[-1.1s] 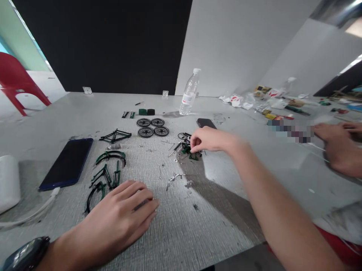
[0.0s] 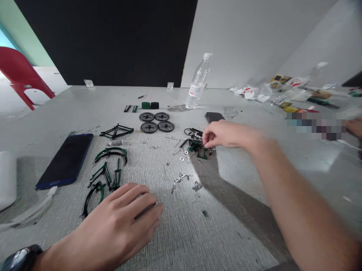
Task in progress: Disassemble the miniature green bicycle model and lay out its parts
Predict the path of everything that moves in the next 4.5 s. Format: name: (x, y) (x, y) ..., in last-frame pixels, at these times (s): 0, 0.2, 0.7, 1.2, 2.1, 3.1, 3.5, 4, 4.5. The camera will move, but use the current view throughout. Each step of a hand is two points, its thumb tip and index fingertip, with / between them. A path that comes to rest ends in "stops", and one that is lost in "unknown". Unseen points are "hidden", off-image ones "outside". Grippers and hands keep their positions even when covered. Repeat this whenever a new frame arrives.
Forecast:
tiny silver bicycle part: hidden hidden hidden hidden (194, 135) (145, 150) (148, 144) (146, 149) (146, 146)
left hand: (161, 220)/(165, 214) (158, 221)/(165, 213) (157, 222)/(165, 214) (160, 221)/(165, 213) (158, 222)/(164, 215) (158, 218)/(155, 211) stops
right hand: (207, 147)/(208, 146) (207, 148)/(207, 146) (201, 141)/(200, 138) (198, 137)/(196, 138) (196, 138)/(196, 140) (148, 151)/(142, 154) (152, 147)/(144, 148) (150, 153)/(146, 153) (151, 150)/(146, 149)

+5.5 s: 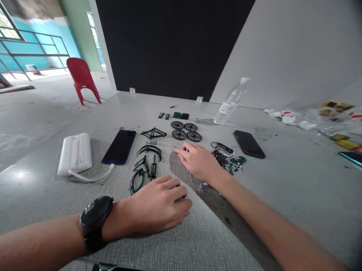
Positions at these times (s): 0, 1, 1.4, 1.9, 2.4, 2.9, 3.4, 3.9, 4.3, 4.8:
tiny silver bicycle part: hidden hidden hidden hidden hidden hidden hidden (217, 141) (195, 146) (175, 154)
right hand: (182, 154)/(175, 152) (184, 154)/(175, 151) (195, 143)/(187, 143) (226, 149)/(227, 149) (220, 151)/(221, 153) (211, 145)/(211, 146) (212, 145)/(213, 148) (218, 139)/(217, 141) (198, 145)/(193, 149) (178, 154)/(174, 156)

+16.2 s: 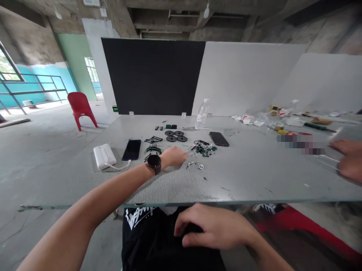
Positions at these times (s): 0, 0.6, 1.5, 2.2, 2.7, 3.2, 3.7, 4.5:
left hand: (183, 162)/(182, 159) (184, 157)/(183, 158) (181, 157)/(179, 158) (177, 156)/(179, 158) stops
right hand: (184, 251)/(175, 240) (189, 135)/(189, 137) (196, 142)/(196, 143) (193, 143)/(191, 144) (197, 141)/(194, 142) (203, 139)/(202, 140) (208, 143)/(208, 143) (210, 147)/(211, 147)

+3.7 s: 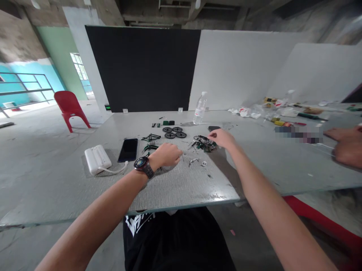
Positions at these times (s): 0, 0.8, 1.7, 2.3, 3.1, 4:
right hand: (209, 137)/(209, 138) (211, 141)/(211, 141) (205, 146)/(206, 144) (199, 146)/(200, 144) (200, 141)/(200, 141) (204, 143)/(203, 140)

